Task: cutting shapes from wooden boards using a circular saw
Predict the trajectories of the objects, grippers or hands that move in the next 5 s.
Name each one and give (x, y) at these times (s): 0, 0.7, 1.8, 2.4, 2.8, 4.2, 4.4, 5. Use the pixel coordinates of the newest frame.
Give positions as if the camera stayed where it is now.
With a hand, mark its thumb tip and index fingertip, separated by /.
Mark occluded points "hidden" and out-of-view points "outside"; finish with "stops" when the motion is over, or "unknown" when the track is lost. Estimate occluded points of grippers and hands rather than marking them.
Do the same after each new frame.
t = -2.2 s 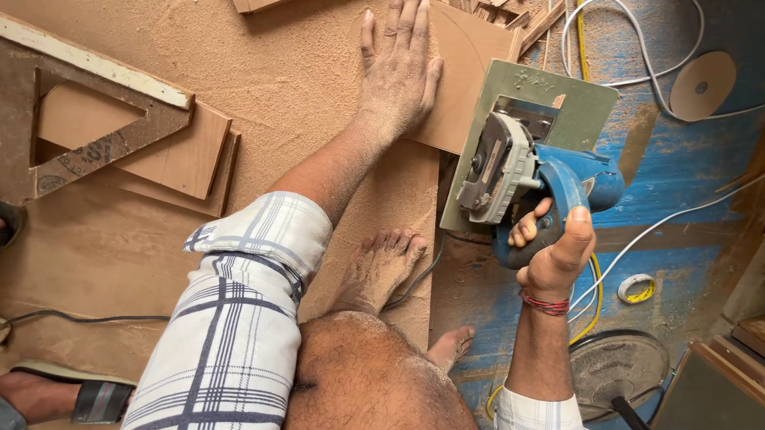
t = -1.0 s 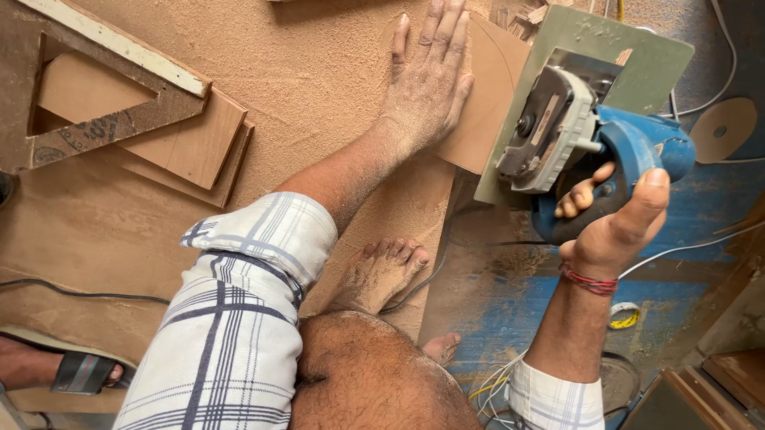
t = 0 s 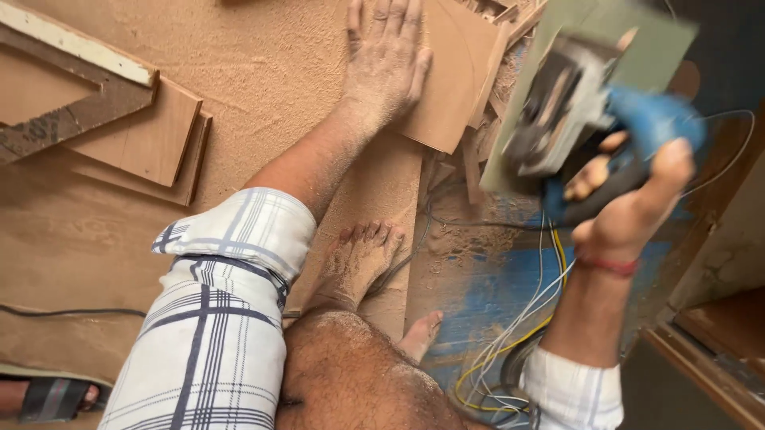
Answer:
blue circular saw with green base plate: (600, 110) (532, 164) (536, 123) (550, 66) outside (523, 145) (518, 147) (512, 140)
right hand: (684, 156)/(613, 156) (578, 210)/(536, 200) (596, 164)/(550, 167) (627, 107)/(572, 121) (677, 5)/(603, 37) (573, 188)/(532, 184) (571, 192)/(529, 189) (562, 188)/(521, 185)

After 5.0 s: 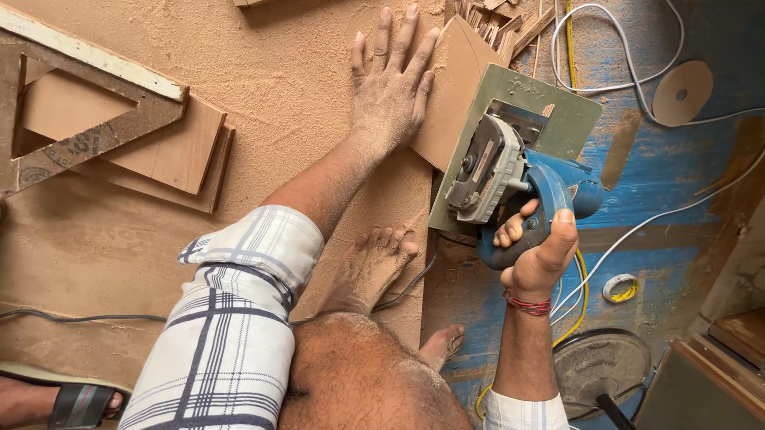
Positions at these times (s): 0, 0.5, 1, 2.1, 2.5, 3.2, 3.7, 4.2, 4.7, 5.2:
blue circular saw with green base plate: (516, 167) (523, 153) (539, 122) (611, 109) (553, 171) (529, 167) (531, 154) (542, 130) (552, 101) (574, 55)
right hand: (567, 216)/(527, 210) (581, 202)/(537, 200) (606, 168)/(557, 169) (691, 137)/(622, 135) (606, 204)/(561, 197) (578, 204)/(540, 200) (581, 193)/(541, 193) (594, 167)/(552, 169) (619, 132)/(570, 140) (650, 72)/(591, 90)

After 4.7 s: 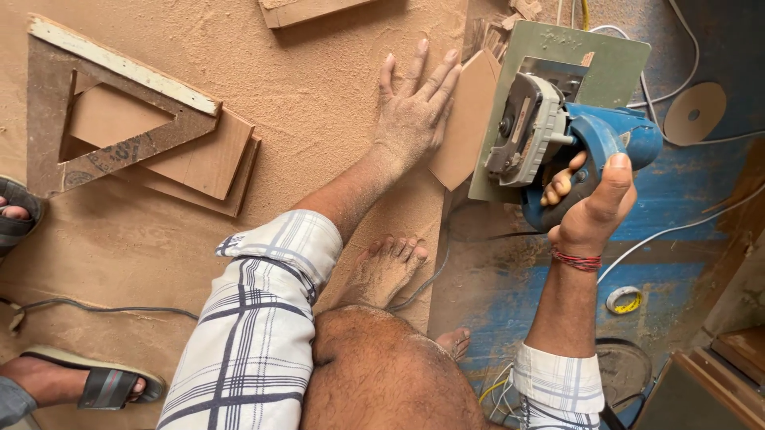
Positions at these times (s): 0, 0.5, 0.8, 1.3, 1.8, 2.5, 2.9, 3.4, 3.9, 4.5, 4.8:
blue circular saw with green base plate: (562, 127) (582, 85) (610, 115) (614, 198) (599, 233) (580, 243) (605, 220) (624, 196) (572, 173) (558, 158) (555, 152)
left hand: (445, 101)/(456, 64) (446, 99)/(456, 62) (446, 92)/(454, 58) (455, 86)/(461, 50) (458, 92)/(462, 55) (426, 69)/(399, 51) (437, 91)/(425, 67) (448, 90)/(436, 71) (454, 90)/(448, 72) (457, 91)/(448, 77) (456, 84)/(447, 76)
right hand: (626, 157)/(579, 163) (654, 103)/(599, 117) (702, 130)/(659, 137) (654, 259)/(641, 265) (576, 271)/(579, 268) (545, 286)/(517, 280) (601, 268)/(599, 259) (718, 227)/(642, 215) (622, 216)/(580, 206) (621, 193)/(579, 199) (624, 192)/(581, 193)

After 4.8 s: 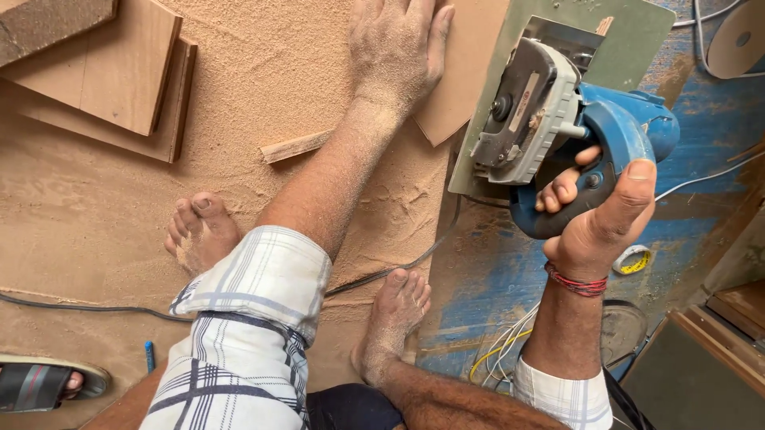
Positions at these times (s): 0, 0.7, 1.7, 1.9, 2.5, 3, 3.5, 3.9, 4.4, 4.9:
blue circular saw with green base plate: (564, 112) (571, 87) outside (636, 61) (570, 103) (563, 97) (571, 70) (578, 37) outside (607, 107)
plywood piece with curved outline: (454, 64) (459, 52) (461, 46) (462, 49) (452, 54) (452, 64) (452, 57) (453, 48) (451, 43) (452, 61)
left hand: (444, 7)/outside (446, 19)/outside (439, 11)/outside (437, 14)/outside (431, 16)/outside (434, 15)/outside (435, 17)/outside (430, 26)/outside (424, 22)/outside (439, 18)/outside
right hand: (648, 173)/(585, 166) (659, 144)/(593, 148) outside/(678, 43) (737, 131)/(654, 117) (632, 163)/(583, 152) (643, 148)/(583, 150) (653, 126)/(593, 133) (671, 87)/(605, 100) outside/(634, 12) (705, 155)/(636, 143)

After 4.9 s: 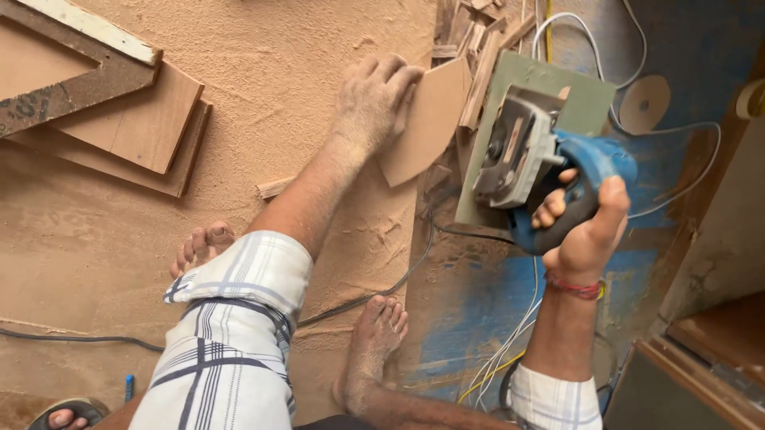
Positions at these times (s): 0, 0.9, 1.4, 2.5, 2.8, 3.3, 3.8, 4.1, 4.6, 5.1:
blue circular saw with green base plate: (545, 150) (508, 150) (506, 140) (535, 52) (557, 93) (527, 164) (508, 154) (507, 145) (515, 128) (518, 96)
left hand: (408, 87)/(415, 71) (398, 102)/(412, 75) (404, 96)/(415, 72) (403, 91)/(415, 67) (400, 87)/(412, 65) (399, 94)/(414, 75) stops
right hand: (621, 182)/(571, 178) (566, 191)/(529, 187) (569, 177)/(530, 183) (621, 63)/(565, 84) (636, 127)/(579, 127) (587, 197)/(544, 189) (565, 186)/(527, 184) (567, 181)/(529, 183) (575, 164)/(536, 171) (590, 123)/(546, 137)

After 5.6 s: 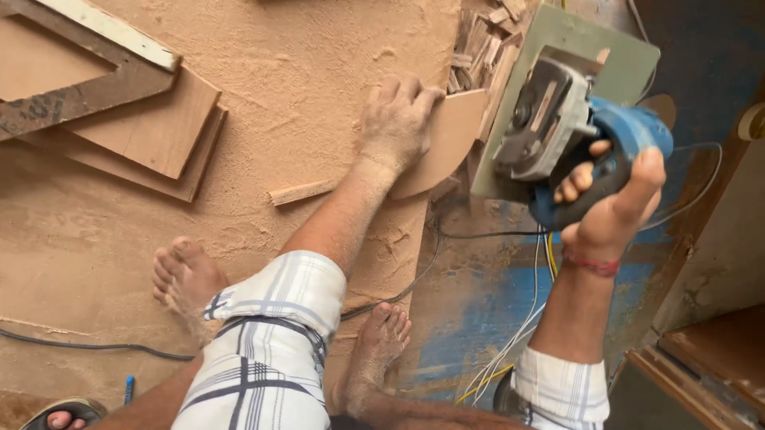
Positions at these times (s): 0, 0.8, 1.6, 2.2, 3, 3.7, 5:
blue circular saw with green base plate: (571, 119) (545, 158) (547, 118) (574, 93) (544, 128) (548, 111) (535, 261)
plywood piece with curved outline: (438, 141) (433, 146) (432, 140) (434, 140) (430, 139) (431, 138) (413, 145)
left hand: (421, 115)/(436, 94) (421, 111)/(436, 98) (421, 112)/(436, 93) (418, 112)/(434, 96) (415, 105)/(432, 93) (417, 108)/(433, 89) (387, 102)/(377, 96)
right hand: (656, 159)/(596, 157) (600, 195)/(556, 194) (612, 147)/(567, 155) (656, 120)/(591, 124) (604, 161)/(559, 161) (611, 136)/(564, 150) (509, 285)/(509, 285)

